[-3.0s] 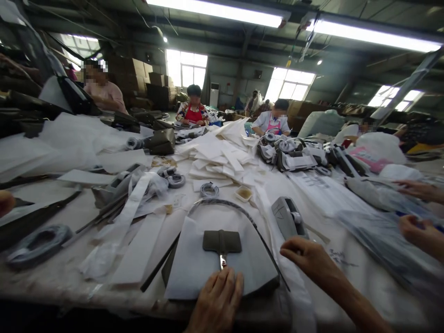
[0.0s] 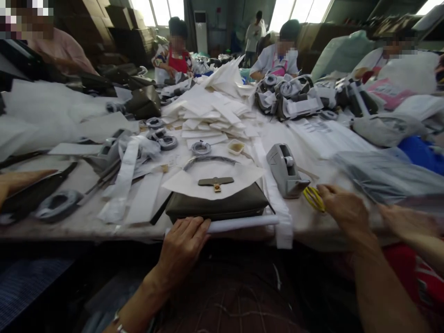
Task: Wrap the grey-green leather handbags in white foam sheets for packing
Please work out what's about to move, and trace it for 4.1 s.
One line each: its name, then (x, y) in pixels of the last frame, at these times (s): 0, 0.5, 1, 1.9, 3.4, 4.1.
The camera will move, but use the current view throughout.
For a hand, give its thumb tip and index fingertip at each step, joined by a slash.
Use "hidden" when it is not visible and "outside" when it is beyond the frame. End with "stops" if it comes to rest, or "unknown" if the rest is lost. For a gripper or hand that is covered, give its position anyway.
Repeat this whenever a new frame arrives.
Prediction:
grey-green leather handbag: (216, 197) (216, 196) (215, 193) (215, 194) (205, 188) (204, 187)
white foam wrapping sheet: (201, 188) (201, 188) (191, 187) (188, 197) (181, 187) (182, 187)
long white foam pad: (232, 223) (221, 223) (227, 213) hidden hidden hidden
thin translucent foam strip: (260, 168) (260, 168) (260, 168) (260, 168) (260, 168) (255, 159)
left hand: (207, 230)/(210, 221) (205, 232)/(205, 227) (230, 211)/(228, 201) (210, 222)/(222, 209) (210, 210)/(218, 201) (205, 208)/(218, 199)
right hand: (318, 185)/(319, 187) (244, 222)/(236, 217) (240, 213)/(238, 216) (242, 211)/(225, 203) (220, 180)/(223, 176) (241, 149)/(241, 146)

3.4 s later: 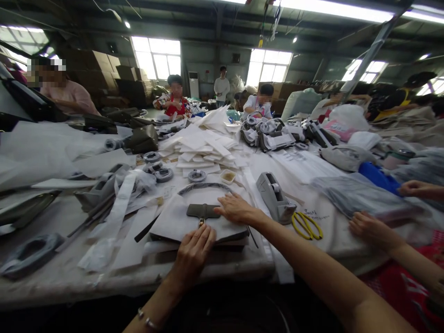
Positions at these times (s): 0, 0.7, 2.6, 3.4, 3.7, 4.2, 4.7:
thin translucent foam strip: (254, 194) (248, 189) (233, 194) (226, 202) (224, 200) (220, 202) (217, 213)
left hand: (209, 243)/(216, 233) (204, 242)/(216, 230) (201, 233)/(210, 221) (207, 237)/(214, 226) (211, 243)/(217, 231) (216, 246)/(217, 231) (215, 226)/(215, 223)
right hand: (217, 211)/(219, 206) (234, 179)/(233, 177) (225, 192)/(224, 188) (215, 200)/(221, 194) (218, 200)/(219, 199) (215, 191)/(215, 179) (222, 216)/(215, 198)

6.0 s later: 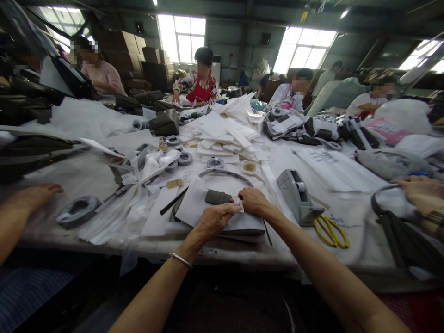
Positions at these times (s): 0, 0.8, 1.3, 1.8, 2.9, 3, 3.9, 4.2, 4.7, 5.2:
thin translucent foam strip: (237, 205) (235, 200) (242, 182) (243, 187) (243, 208) (242, 209) (246, 216) (249, 218) (252, 276) (245, 219)
left hand: (235, 212)/(243, 208) (236, 219)/(233, 204) (237, 219)/(234, 214) (238, 219)/(238, 215) (235, 224)/(245, 220) (238, 231)/(248, 225) (242, 242)/(251, 233) (243, 241)/(252, 232) (245, 237)/(251, 230) (244, 225)/(243, 220)
right hand: (239, 201)/(239, 200) (228, 192)/(235, 194) (250, 189)/(248, 189) (241, 193)/(242, 192) (238, 235)/(232, 231) (242, 235)/(238, 236) (254, 272)/(241, 263) (251, 263)/(240, 259) (255, 261)/(245, 263) (243, 212)/(245, 218)

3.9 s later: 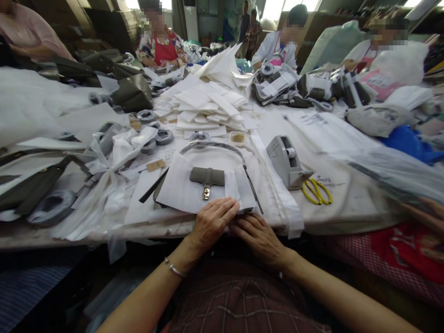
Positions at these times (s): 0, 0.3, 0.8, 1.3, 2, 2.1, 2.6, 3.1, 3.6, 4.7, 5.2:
white foam wrapping sheet: (182, 188) (183, 185) (185, 184) (184, 186) (183, 188) (184, 189) (181, 185) (181, 185) (185, 187) (188, 193) (192, 199)
thin translucent foam strip: (234, 190) (238, 191) (242, 244) (233, 192) (234, 192) (233, 190) (233, 185) (234, 185) (233, 187) (231, 186) (231, 184)
piece of clear tape: hidden hidden hidden hidden hidden hidden (303, 165) (311, 165) (258, 186) (228, 171) hidden
left hand: (231, 215)/(240, 205) (232, 213)/(241, 204) (234, 209)/(240, 202) (232, 199)/(231, 193) (248, 210)/(237, 197) (248, 215)/(238, 195) (242, 211)/(237, 192) (242, 211)/(236, 192) (244, 214)/(235, 192) (248, 216)/(235, 192) (237, 201)/(234, 196)
right hand: (244, 239)/(231, 233) (240, 231)/(230, 229) (244, 230)/(235, 234) (231, 185)/(233, 191) (227, 181)/(230, 174) (228, 178)/(230, 171) (305, 164)/(307, 171) (314, 162)/(316, 166) (261, 186)/(264, 190) (232, 173)/(231, 173) (211, 128)/(208, 129)

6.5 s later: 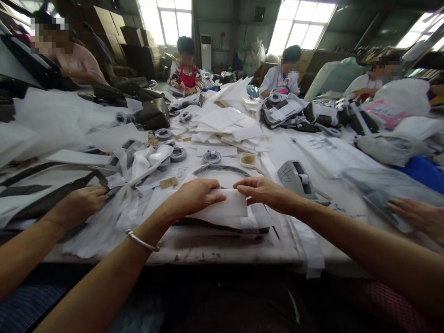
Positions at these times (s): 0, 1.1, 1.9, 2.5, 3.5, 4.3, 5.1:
grey-green leather handbag: (222, 222) (222, 222) (222, 222) (222, 222) (222, 222) (235, 219) (235, 217)
folded white foam pad: (219, 203) (202, 214) (209, 213) (219, 215) (227, 214) (238, 220) (238, 218)
left hand: (224, 196)/(218, 197) (215, 203)/(212, 207) (224, 206)/(220, 208) (240, 210)/(236, 210) (205, 209)/(208, 202) (204, 240)/(216, 226) (194, 227)/(203, 226)
right hand: (235, 191)/(233, 192) (242, 206)/(250, 211) (250, 212)/(250, 205) (250, 218)/(246, 214) (258, 211)/(258, 212) (216, 238)/(213, 217) (220, 236)/(215, 215)

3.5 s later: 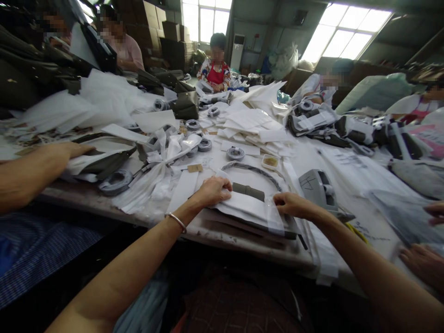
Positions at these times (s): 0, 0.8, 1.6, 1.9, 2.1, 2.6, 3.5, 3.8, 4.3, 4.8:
grey-green leather handbag: (246, 208) (256, 210) (256, 208) (256, 206) (255, 207) (255, 208) (254, 203) (250, 200) (248, 202) (248, 204)
thin translucent foam strip: (275, 216) (284, 212) stops
folded white foam pad: (246, 205) (259, 211) (260, 209) (260, 209) (259, 210) (260, 209) (260, 204) (258, 201) (248, 204) (249, 206)
thin translucent foam strip: hidden hidden hidden hidden hidden hidden hidden hidden (305, 202) (314, 233)
left hand: (228, 196)/(231, 191) (227, 221)/(239, 212) (221, 207)/(229, 208) (213, 206)/(223, 209) (216, 222)/(227, 213) (225, 216)/(235, 210) (224, 213)/(234, 205) (225, 211)/(234, 200) (219, 215)/(230, 208) (221, 217)/(232, 210)
right hand: (277, 209)/(276, 210) (236, 222)/(235, 204) (240, 222)/(238, 202) (235, 226)/(235, 203) (236, 225)/(234, 206) (237, 221)/(234, 206) (231, 218)/(234, 202) (231, 214)/(231, 208) (299, 206)/(292, 202) (312, 217)/(310, 222)

